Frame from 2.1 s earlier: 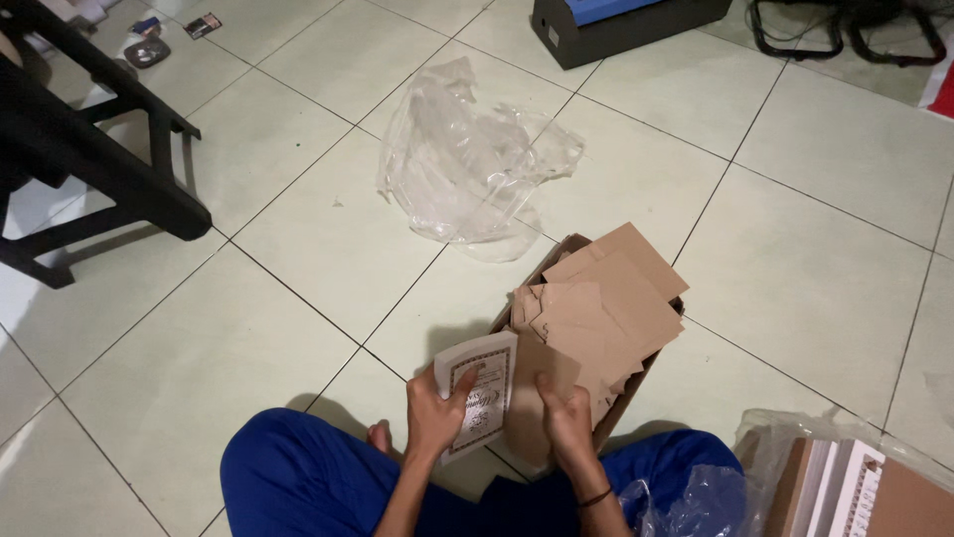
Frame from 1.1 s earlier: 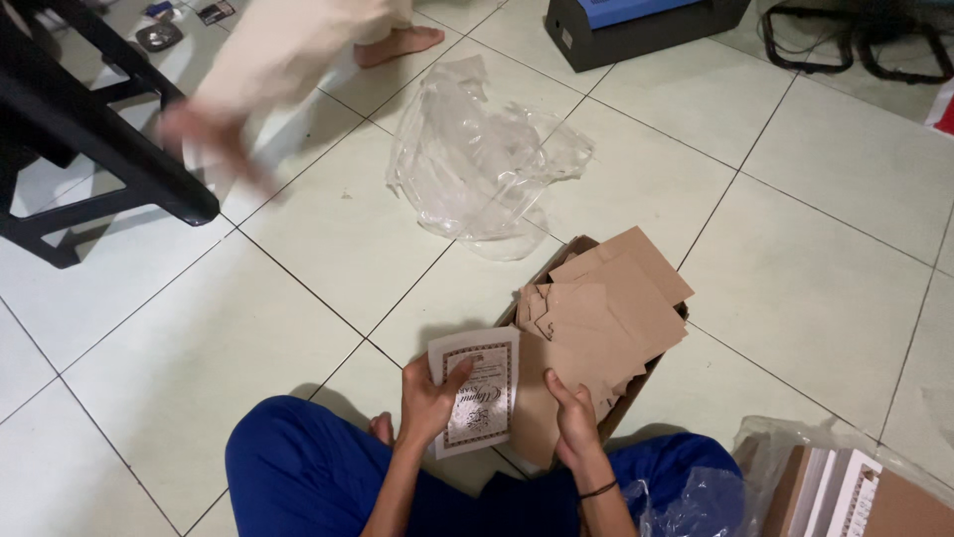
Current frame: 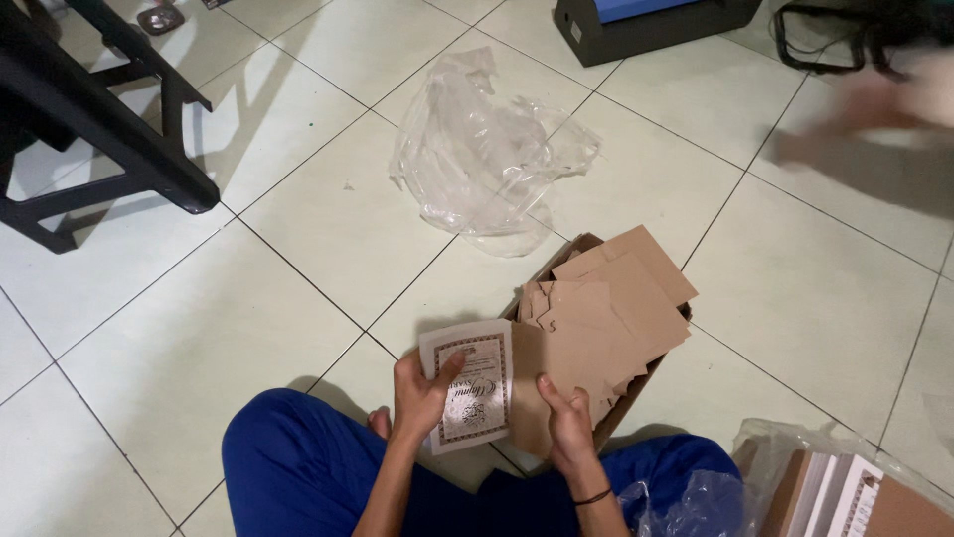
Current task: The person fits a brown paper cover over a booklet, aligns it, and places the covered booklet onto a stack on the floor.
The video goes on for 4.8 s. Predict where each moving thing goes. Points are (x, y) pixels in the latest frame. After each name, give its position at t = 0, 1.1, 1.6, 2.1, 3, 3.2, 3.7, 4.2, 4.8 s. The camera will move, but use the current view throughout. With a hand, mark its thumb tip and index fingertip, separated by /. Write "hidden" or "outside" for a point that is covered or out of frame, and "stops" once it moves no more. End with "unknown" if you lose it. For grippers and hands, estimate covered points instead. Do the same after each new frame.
white booklet with ornate border: (468, 388) (464, 377) (463, 378) (461, 374) (458, 368) (455, 366) (450, 361) (448, 358) (439, 354)
brown paper cover sheet: (546, 388) (540, 374) (543, 373) (547, 370) (544, 361) (544, 359) (547, 356) (545, 344) (594, 335)
left hand: (461, 362)/(462, 357) (458, 354)/(456, 351) (452, 354)/(451, 349) (447, 352)/(445, 356) (447, 353)/(445, 349) (441, 352)/(438, 346) (436, 352)/(432, 345) (434, 350)/(430, 351) (421, 354)/(417, 362)
right hand: (543, 385)/(539, 388) (531, 391)/(548, 414) (538, 389)/(536, 385) (541, 386)/(534, 380) (534, 388)/(531, 393) (536, 385)/(548, 412) (541, 385)/(538, 381) (536, 385)/(534, 384) (582, 372)/(576, 382)

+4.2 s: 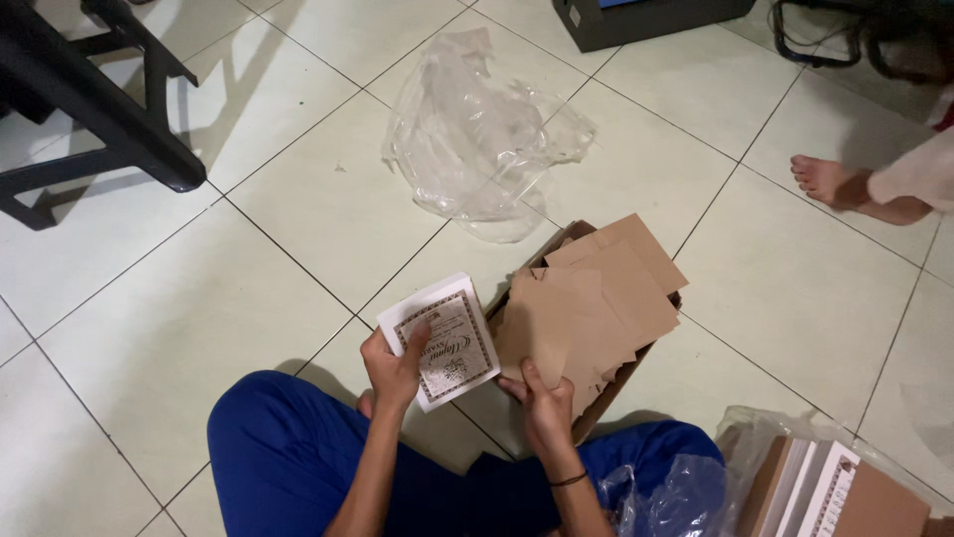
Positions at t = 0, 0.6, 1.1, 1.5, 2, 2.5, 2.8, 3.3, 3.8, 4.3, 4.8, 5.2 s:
white booklet with ornate border: (440, 340) (430, 337) (492, 357) (506, 360) (467, 342) (485, 363) (507, 364) (499, 365) (498, 367) (497, 368) (493, 369) (487, 368)
brown paper cover sheet: (537, 328) (585, 320) stops
brown paper cover sheet: hidden hidden hidden (529, 361) (492, 352) (540, 377) (555, 396) (554, 390) stops
left hand: (425, 332)/(422, 333) (412, 335)/(408, 343) (470, 392)/(484, 369) (463, 362)/(444, 318) (463, 345)/(462, 344) (485, 365)/(471, 351) (511, 386)/(483, 370) (498, 370)/(474, 362) (497, 367)/(474, 361) (495, 367)/(475, 361) (490, 365)/(474, 357) (485, 361)/(473, 350)
right hand: (527, 368)/(525, 368) (573, 356)/(567, 367) (579, 369)/(515, 397) (545, 381)/(535, 354) (480, 394)/(517, 349) (547, 395)/(551, 373) (564, 376)/(559, 387) (575, 358)/(561, 363) (576, 355)/(568, 351) (566, 354)/(559, 353) (562, 354)/(554, 354) (556, 358)/(550, 362)

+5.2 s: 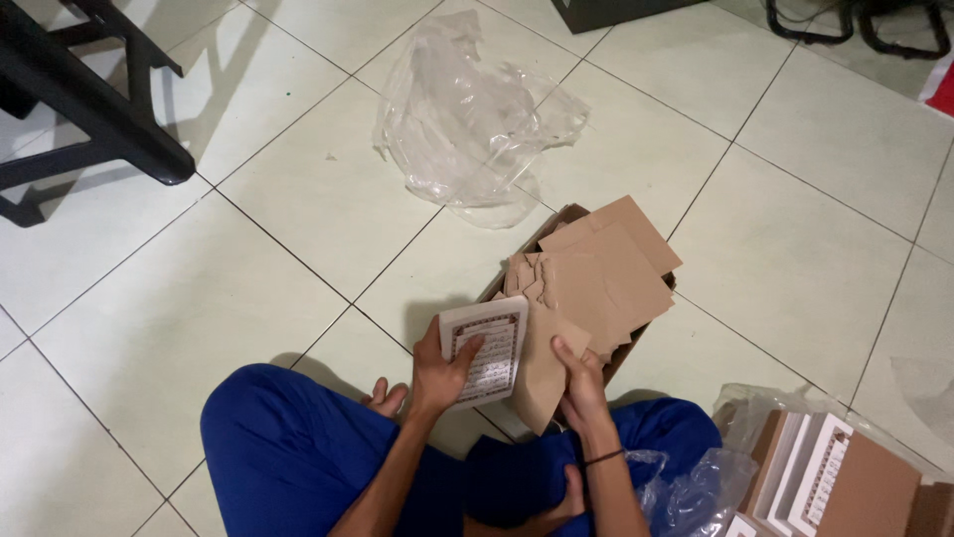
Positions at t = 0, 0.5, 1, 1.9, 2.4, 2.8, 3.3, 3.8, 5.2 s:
white booklet with ornate border: (484, 352) (481, 351) (480, 351) (470, 347) (466, 346) (459, 339) (464, 340) (461, 340) (448, 331)
brown paper cover sheet: (549, 367) (543, 365) (549, 365) (542, 356) (545, 356) (541, 343) (544, 348) (546, 345) (538, 325)
left hand: (483, 346)/(470, 335) (481, 343)/(468, 334) (479, 342)/(469, 333) (465, 336)/(458, 321) (458, 331)/(451, 321) (453, 328)/(444, 320) (457, 329)/(448, 322) (452, 328)/(442, 321) (436, 322)/(426, 316)
right hand: (553, 341)/(547, 345) (551, 346)/(554, 357) (550, 345)/(547, 353) (543, 355)/(532, 353) (546, 355)/(538, 347) (532, 371)/(527, 358) (541, 357)/(538, 348) (539, 356)/(531, 349) (532, 363)/(529, 353)

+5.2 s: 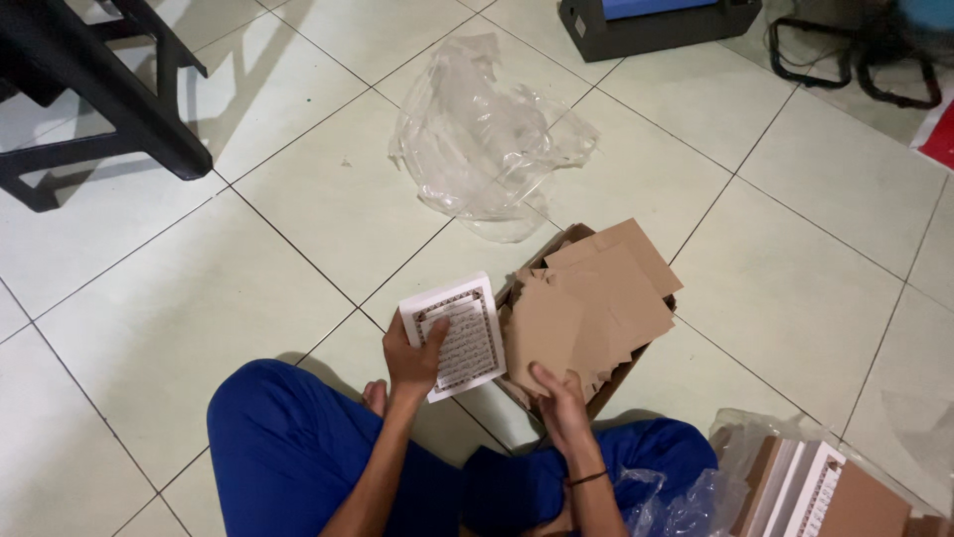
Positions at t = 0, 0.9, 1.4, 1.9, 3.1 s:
white booklet with ornate border: (455, 337) (457, 336) (457, 338) (450, 332) (489, 374)
brown paper cover sheet: (543, 337) (552, 336) (555, 334) (570, 333) (575, 323)
left hand: (444, 328)/(434, 321) (448, 328)/(437, 322) (448, 331)/(440, 328) (435, 328)/(425, 327) (481, 356)/(473, 354)
right hand: (535, 374)/(531, 364) (535, 369)/(531, 374) (539, 366)/(532, 365) (551, 364)/(540, 368) (552, 443)/(580, 413)

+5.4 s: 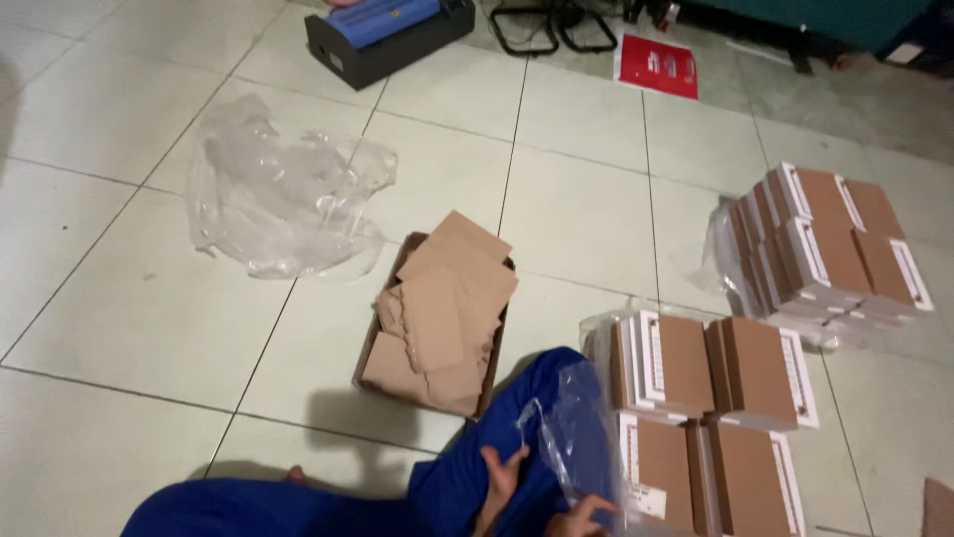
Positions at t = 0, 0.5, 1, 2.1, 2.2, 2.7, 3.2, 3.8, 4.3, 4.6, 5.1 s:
white booklet with ornate border: (675, 362) (675, 362) (675, 362) (647, 353) (645, 353) (392, 351) (356, 385) (383, 383) (376, 386) (375, 385) (367, 386)
brown paper cover sheet: (686, 364) (686, 364) (686, 364) (658, 349) (654, 350) (403, 340) (367, 363) (430, 376) (436, 370) (435, 371) (431, 360)
left hand: (488, 432)/(530, 425) (510, 432)/(514, 437) (506, 432)/(510, 438) (521, 443)/(523, 448) (520, 445)/(519, 444) (409, 378)/(414, 372) (350, 383)/(358, 390) (371, 382)/(368, 371) (368, 383)/(354, 373) (365, 386)/(354, 373) (361, 383)/(346, 376)

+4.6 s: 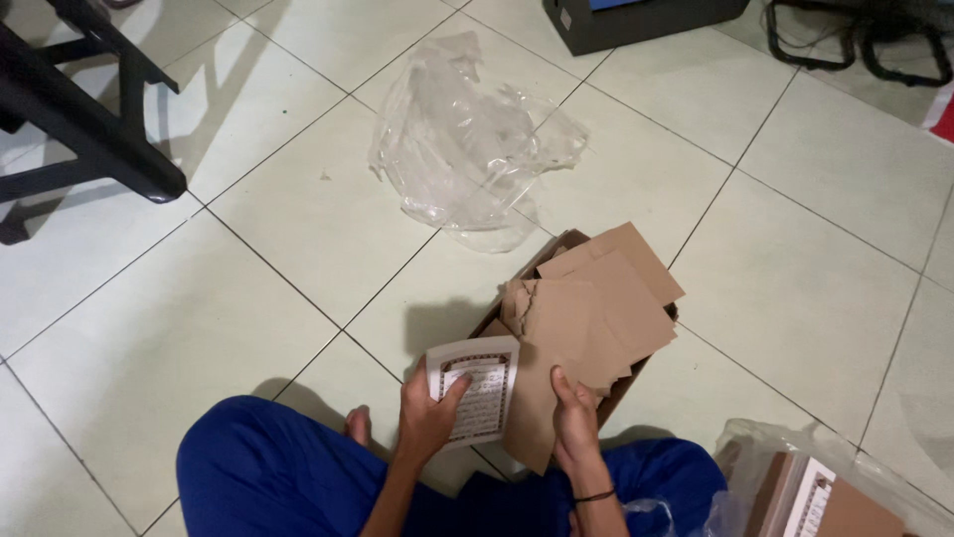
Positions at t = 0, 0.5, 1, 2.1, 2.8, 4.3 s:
white booklet with ornate border: (474, 391) (466, 386) (468, 381) (467, 388) (462, 385) (447, 377)
brown paper cover sheet: (540, 404) (541, 391) (542, 385) (539, 396) (551, 392) (543, 364)
left hand: (465, 386)/(459, 366) (462, 380)/(451, 364) (461, 375)/(454, 360) (460, 379)/(453, 367) (454, 373)/(447, 361) (435, 369)/(430, 354)
right hand: (560, 376)/(548, 375) (533, 391)/(534, 379) (548, 382)/(545, 393) (545, 387)/(543, 377) (561, 378)/(551, 376) (559, 390)/(546, 387)

